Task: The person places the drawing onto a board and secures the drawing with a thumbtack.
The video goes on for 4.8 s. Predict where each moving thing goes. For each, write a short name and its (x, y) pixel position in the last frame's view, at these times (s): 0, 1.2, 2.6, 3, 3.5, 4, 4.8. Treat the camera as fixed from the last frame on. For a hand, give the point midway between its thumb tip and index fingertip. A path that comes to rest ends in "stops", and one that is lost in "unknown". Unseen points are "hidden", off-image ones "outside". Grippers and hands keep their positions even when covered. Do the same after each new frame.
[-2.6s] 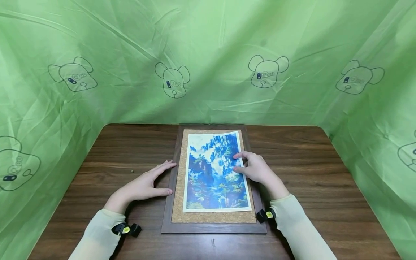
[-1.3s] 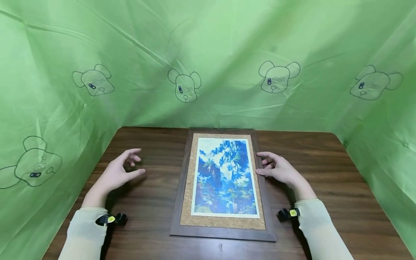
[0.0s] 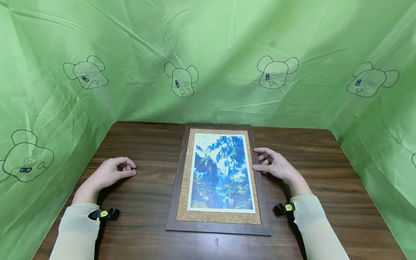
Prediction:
small metal thumbtack: (135, 169) (189, 143) (221, 133) (223, 134) (222, 134) (223, 135) hidden
left hand: (132, 171) (187, 144) (220, 134) (221, 134) (220, 134) (221, 136) (220, 139)

